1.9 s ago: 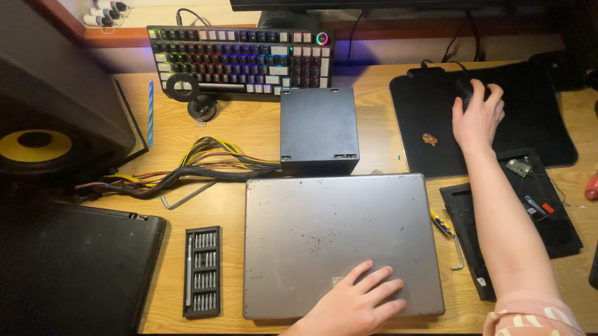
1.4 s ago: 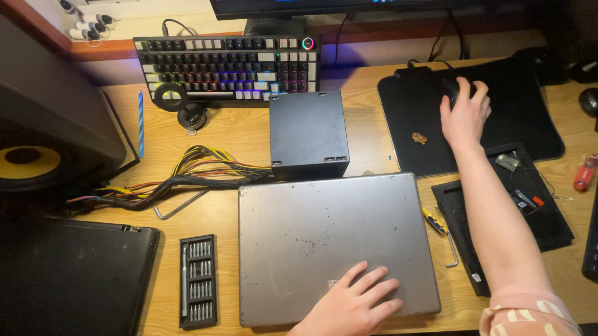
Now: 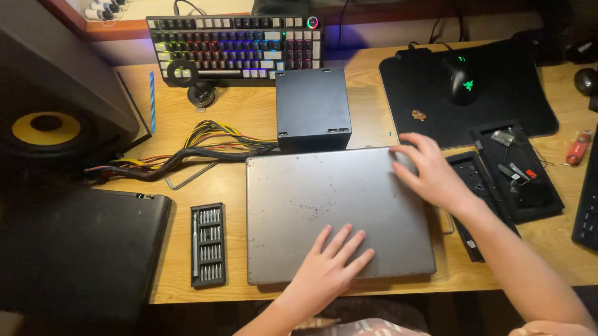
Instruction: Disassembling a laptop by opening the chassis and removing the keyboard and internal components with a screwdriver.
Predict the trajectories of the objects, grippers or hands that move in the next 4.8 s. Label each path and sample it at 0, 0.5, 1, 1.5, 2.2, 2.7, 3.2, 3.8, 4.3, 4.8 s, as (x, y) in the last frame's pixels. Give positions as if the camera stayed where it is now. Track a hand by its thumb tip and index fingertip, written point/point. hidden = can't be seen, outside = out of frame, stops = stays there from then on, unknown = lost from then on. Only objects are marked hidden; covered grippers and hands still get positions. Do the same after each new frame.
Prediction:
left hand: (349, 279)/(368, 251) (273, 245)/(259, 216) (275, 248)/(263, 217) (277, 241)/(265, 214) (350, 332)/(357, 318) (316, 167)/(313, 133) (315, 129)/(315, 106) (317, 125)/(314, 101) (381, 316)/(397, 300) (355, 330)/(362, 312)
right hand: (395, 169)/(394, 150) (419, 230)/(420, 207) (419, 231)/(424, 207) (365, 286)/(355, 243) (358, 286)/(341, 254) (356, 286)/(338, 257) (356, 287)/(340, 259) (354, 286)/(339, 258) (364, 286)/(343, 259) (358, 286)/(349, 263)

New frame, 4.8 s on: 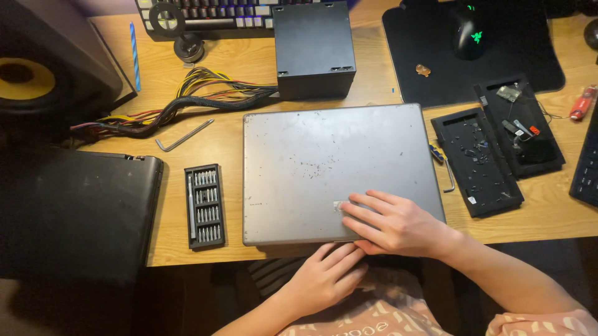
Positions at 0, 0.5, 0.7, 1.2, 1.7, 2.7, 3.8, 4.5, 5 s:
silver laptop: (341, 174) (342, 173) (342, 172) (345, 169) (343, 167) (341, 164) (339, 146) (338, 143) (338, 127)
left hand: (355, 283)/(362, 265) (345, 251)/(344, 242) (357, 238)/(359, 220) (358, 220)/(356, 206) (359, 218)/(356, 189) (364, 154)/(365, 136) (361, 154)/(371, 124) (396, 146)/(409, 124) (397, 148)/(406, 123)
right hand: (359, 241)/(350, 218) (361, 237)/(352, 219) (363, 234)/(353, 215) (367, 220)/(362, 198) (365, 202)/(362, 179) (363, 185)/(366, 164) (370, 67)/(364, 58) (364, 42)/(363, 41) (360, 13)/(357, 12)

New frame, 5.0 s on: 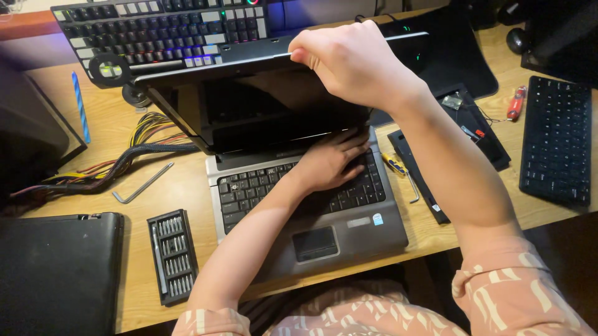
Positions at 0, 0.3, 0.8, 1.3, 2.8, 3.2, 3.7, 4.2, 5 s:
silver laptop: (299, 161) (297, 156) (293, 152) (286, 159) (294, 159) (297, 161) (298, 157) (294, 158) (293, 162)
left hand: (361, 170)/(366, 144) (363, 171)/(366, 143) (363, 171)/(365, 143) (322, 164)/(326, 151) (214, 183)/(208, 157) (216, 187)/(213, 166) (220, 197)/(232, 168) (262, 178)/(252, 168) (224, 177)/(230, 163)
right hand: (302, 56)/(299, 55) (293, 40)/(297, 39) (278, 18)/(284, 17) (312, 48)/(301, 12) (373, 152)/(368, 129) (373, 155)/(367, 130) (376, 152)/(357, 133) (373, 151)/(361, 134) (375, 154)/(362, 138)

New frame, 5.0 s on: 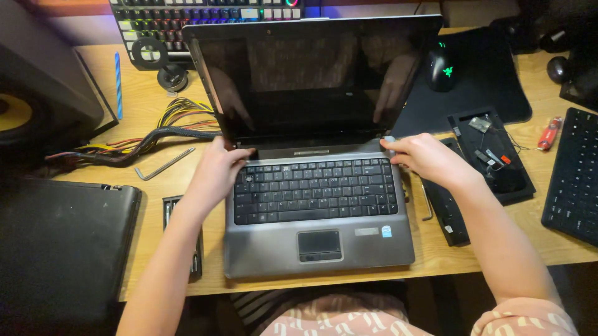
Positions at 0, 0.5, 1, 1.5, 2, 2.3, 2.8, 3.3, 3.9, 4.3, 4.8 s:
yellow and blue screwdriver: (406, 189) (406, 189) (406, 189) (406, 189) (409, 188) (411, 186) (415, 185) (425, 180) (425, 160) (415, 168) (400, 161)
left hand: (244, 164)/(250, 151) (238, 169)/(245, 146) (232, 168)/(232, 143) (273, 167)/(285, 153) (345, 158)/(355, 145) (345, 154)/(348, 144) (342, 155)/(347, 144) (338, 156)/(342, 142) (365, 170)/(368, 148) (376, 169)/(386, 149) (380, 171)/(388, 151)
right hand: (394, 159)/(382, 141) (391, 160)/(383, 138) (394, 162)/(383, 139) (395, 160)/(392, 145) (400, 180)/(401, 161) (407, 184)/(406, 175) (412, 197)/(413, 183) (418, 181)/(421, 164) (420, 162)/(416, 151) (413, 172)/(402, 160) (407, 167)/(408, 166)

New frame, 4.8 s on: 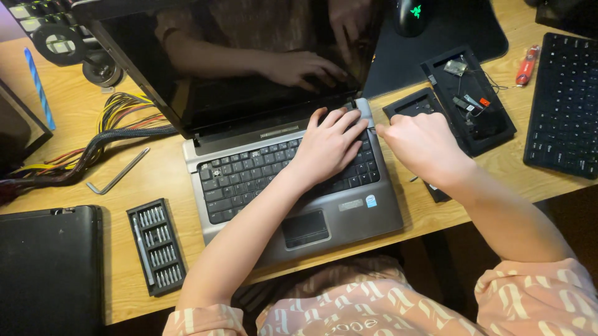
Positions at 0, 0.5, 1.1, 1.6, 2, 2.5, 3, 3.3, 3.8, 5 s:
yellow and blue screwdriver: (377, 131) (375, 131) (378, 131) (404, 145) (363, 136) (372, 143) (360, 154) (257, 181) (204, 180) (266, 161)
left hand: (358, 144)/(364, 121) (354, 138)/(362, 117) (349, 133)/(362, 122) (341, 131)/(354, 117) (350, 132)/(344, 120) (344, 134)/(341, 122) (235, 163)/(229, 143) (191, 165)/(193, 157) (184, 165)/(185, 153) (199, 171)/(194, 151)
right hand: (386, 135)/(387, 134) (385, 143)/(379, 133) (386, 142)/(380, 131) (393, 142)/(389, 134) (369, 145)/(365, 136) (362, 144)/(358, 137) (349, 157)/(341, 143) (273, 194)/(255, 183) (226, 191)/(202, 184) (280, 176)/(263, 160)

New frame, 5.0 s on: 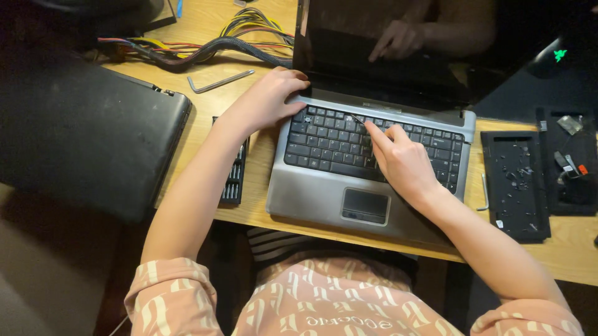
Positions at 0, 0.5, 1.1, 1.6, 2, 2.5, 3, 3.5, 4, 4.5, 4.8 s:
yellow and blue screwdriver: (363, 125) (418, 135) (473, 148) (519, 132) (490, 109) (491, 130) (486, 132) (489, 132) stops
left hand: (302, 106)/(306, 86) (306, 106)/(310, 84) (308, 105)/(311, 86) (313, 105)/(318, 75) (299, 92)/(292, 73) (299, 89)/(296, 71) (289, 89)/(290, 73) (291, 89)/(290, 71) (310, 73)/(301, 71) (304, 77)/(298, 72) (302, 76)/(291, 73)
right hand: (373, 143)/(367, 121) (425, 154)/(421, 133) (477, 167)/(477, 150) (508, 135)/(502, 129) (481, 121)/(476, 121) (498, 120)/(481, 122) stops

